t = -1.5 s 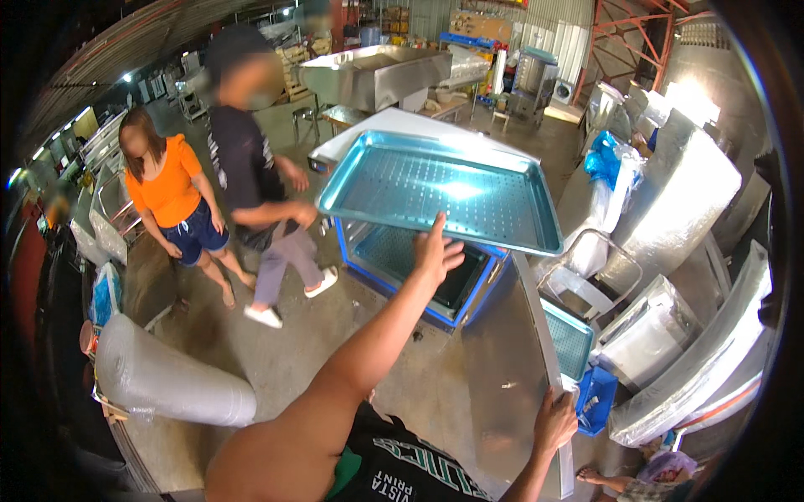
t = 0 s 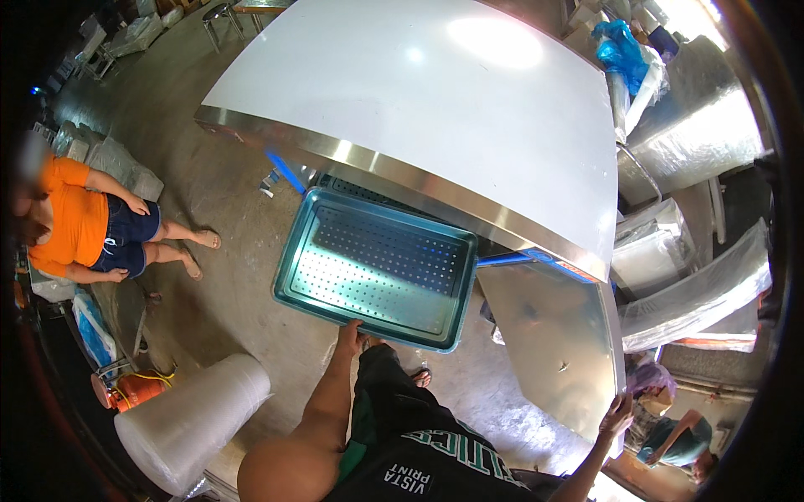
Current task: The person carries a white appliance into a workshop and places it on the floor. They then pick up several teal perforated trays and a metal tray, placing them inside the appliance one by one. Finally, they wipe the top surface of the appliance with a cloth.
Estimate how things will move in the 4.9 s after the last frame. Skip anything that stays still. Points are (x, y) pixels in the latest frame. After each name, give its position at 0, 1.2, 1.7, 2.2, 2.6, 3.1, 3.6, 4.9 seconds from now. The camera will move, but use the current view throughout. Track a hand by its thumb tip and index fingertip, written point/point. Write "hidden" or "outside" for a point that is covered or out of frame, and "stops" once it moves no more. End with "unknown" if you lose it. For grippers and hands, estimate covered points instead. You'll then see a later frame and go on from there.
stainless steel appliance door: (559, 351) (568, 336) (603, 354) (521, 349) (521, 371) (531, 359) stops
teal perforated tray: (377, 267) (437, 230) (437, 230) hidden hidden hidden hidden hidden
left hand: (360, 318)/(359, 316) (396, 259)/(391, 259) (532, 385)/(526, 376) (611, 360)/(600, 360) (632, 332)/(622, 329) (615, 279)/(608, 273) (552, 279)/(543, 276) (506, 251)/(499, 251)
right hand: (618, 393)/(627, 389) (604, 386)/(615, 386) (664, 428)/(670, 419) (703, 420)/(707, 413) (665, 331)/(662, 326) (606, 320)/(605, 321) (607, 315)/(607, 315) (579, 288)/(583, 287)

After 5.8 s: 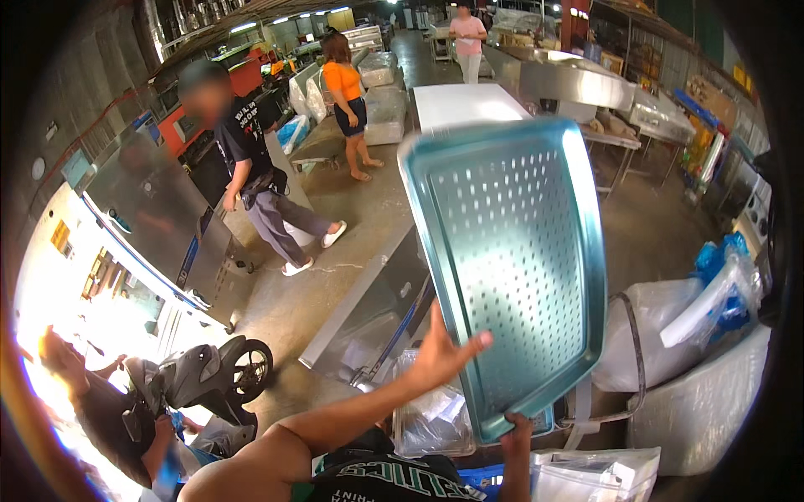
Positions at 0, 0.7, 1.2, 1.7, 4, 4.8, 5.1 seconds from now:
stainless steel appliance door: (374, 316) (374, 316) (374, 316) (374, 316) (374, 316) (464, 333) (459, 318)
teal perforated tray: (509, 270) (432, 168) (372, 223) (341, 246) (297, 293) (353, 266) (377, 215)
left hand: (486, 323)/(443, 273) (345, 304)/(337, 255) (291, 344)/(287, 294) (288, 371)/(288, 329) (279, 352)/(286, 340) (319, 301)/(327, 301) (353, 251)/(356, 248)
right hand: (507, 427)/(511, 407) (419, 323)/(428, 308) (422, 319)/(428, 302) (447, 366)/(453, 345) (455, 391)/(451, 362) (448, 387)/(466, 342) (454, 364)/(492, 333)

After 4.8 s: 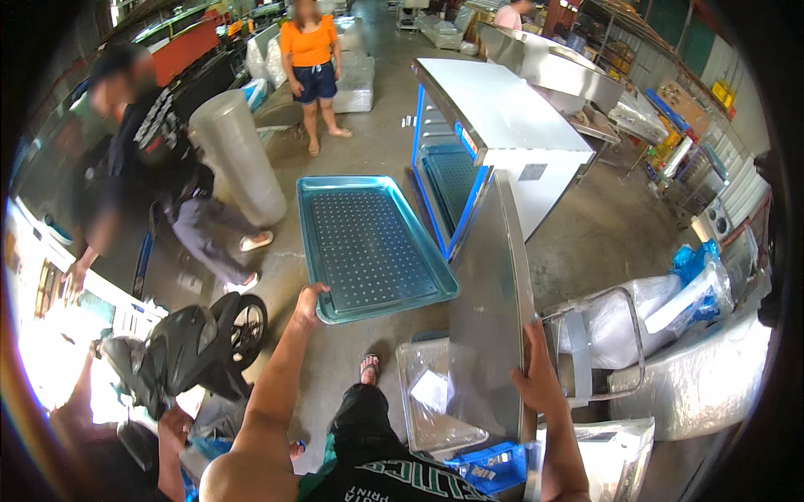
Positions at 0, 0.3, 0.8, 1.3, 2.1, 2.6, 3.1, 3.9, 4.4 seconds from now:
stainless steel appliance door: (492, 314) (490, 299) (501, 318) (516, 336) (518, 328) (488, 289) (503, 325) (488, 320) (489, 319)
teal perforated tray: (372, 246) (382, 187) (399, 178) (403, 177) (470, 174) (450, 166) stops
teal perforated tray: (534, 353) (534, 353) (534, 353) (534, 353) (534, 353) (534, 353) (534, 353) (509, 365) (512, 366)
left hand: (326, 289)/(332, 287) (351, 227)/(352, 223) (373, 229)/(374, 223) (377, 230)/(380, 226) (467, 206)/(450, 202) (418, 227)/(415, 224) (542, 336)/(540, 324) (538, 364)/(540, 338) (543, 364)/(536, 339)
right hand: (515, 372)/(531, 326) (516, 349)/(548, 314) (528, 353)/(545, 351) (539, 375)/(569, 371) (530, 367)/(565, 372) (508, 348)/(526, 325) (492, 440)/(491, 441) (500, 422)/(499, 427) (501, 422)/(500, 429)

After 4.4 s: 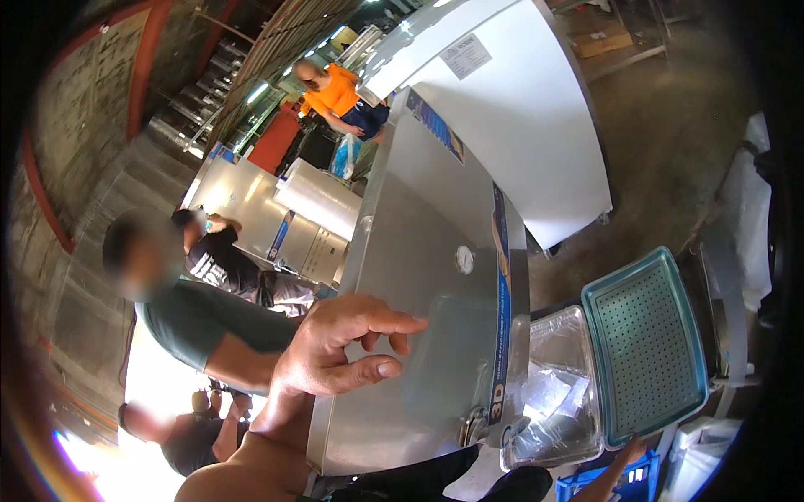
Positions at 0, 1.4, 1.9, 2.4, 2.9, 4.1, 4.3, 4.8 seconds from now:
stainless steel appliance door: (427, 295) (377, 260) (360, 266) (301, 254) (307, 368) (432, 243) (432, 241) (442, 235)
teal perforated tray: (644, 348) (651, 344) (692, 298) outside (323, 151) (391, 159) (393, 154) (401, 145)
left hand: (399, 380)/(414, 324) (430, 363)/(447, 331) (417, 328)/(428, 301) (260, 344)/(307, 319) (292, 257)/(303, 241) (379, 208)/(387, 197) (383, 201)/(391, 192) (398, 197)/(404, 189)
right hand: (636, 431)/(636, 440) (642, 420)/(652, 420) unknown

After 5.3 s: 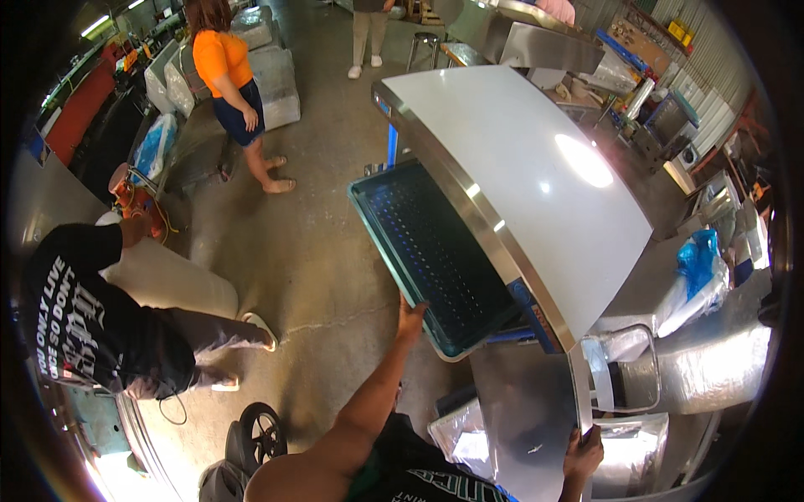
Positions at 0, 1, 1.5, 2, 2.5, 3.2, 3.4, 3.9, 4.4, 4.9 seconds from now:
stainless steel appliance door: (530, 427) (559, 438) (569, 475) (571, 475) (567, 465) (575, 465) (581, 463) (579, 461) (576, 465) (583, 471)
teal perforated tray: (433, 257) (479, 270) stops
teal perforated tray: (574, 435) (574, 435) (574, 435) (574, 435) (574, 435) (543, 400) (544, 400) (545, 401) (561, 406) (634, 453)
left hand: (426, 300)/(410, 280) (442, 391)/(438, 382) (606, 457)/(609, 442) (604, 452)/(600, 436) (600, 436)/(592, 425) (591, 444)/(587, 432) (596, 443)/(592, 430) (592, 444)/(588, 431) (594, 440)/(590, 429) (624, 444)/(622, 436)
right hand: (576, 426)/(586, 437) outside unknown

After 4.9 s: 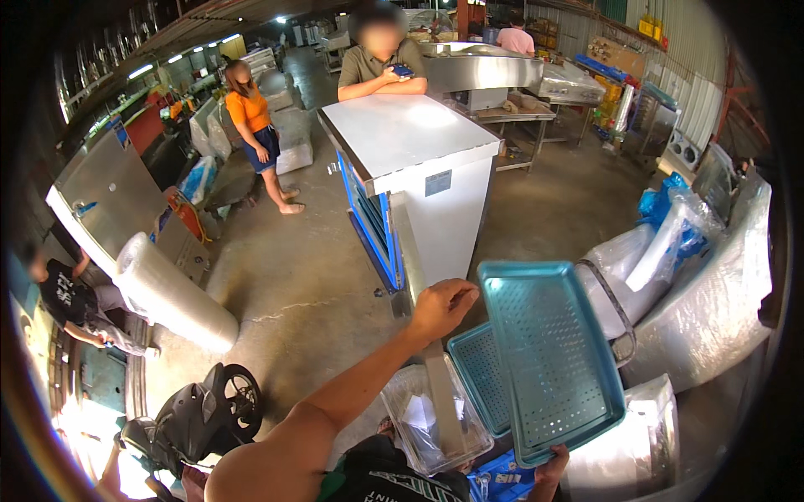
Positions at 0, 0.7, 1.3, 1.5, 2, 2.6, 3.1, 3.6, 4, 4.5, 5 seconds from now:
stainless steel appliance door: (425, 320) (410, 320) (400, 321) (408, 318) (421, 325) (426, 330) (410, 308) (420, 305) (435, 362) (419, 370) (437, 361)
teal perforated tray: (550, 358) (399, 245) (303, 269) (320, 246) (347, 229) (377, 214) (401, 220) hidden hidden hidden hidden
left hand: (475, 294)/(473, 287) (281, 331)/(285, 325) (260, 301)/(259, 294) (275, 267)/(275, 260) (301, 239)/(302, 234) (329, 219)/(325, 212) (397, 218)/(384, 208) (332, 189)/(335, 184) (463, 297)/(462, 284) (436, 267)/(424, 265) (445, 273)/(434, 273)
right hand: (555, 447)/(554, 431) (406, 462)/(418, 431) (422, 358)/(456, 323) (435, 355)/(467, 323) (445, 359)/(468, 335) (452, 364)/(478, 343) (432, 358)/(462, 336) (428, 334)/(446, 323) (561, 428)/(564, 424) (503, 446)/(505, 451) (502, 433)/(504, 436)

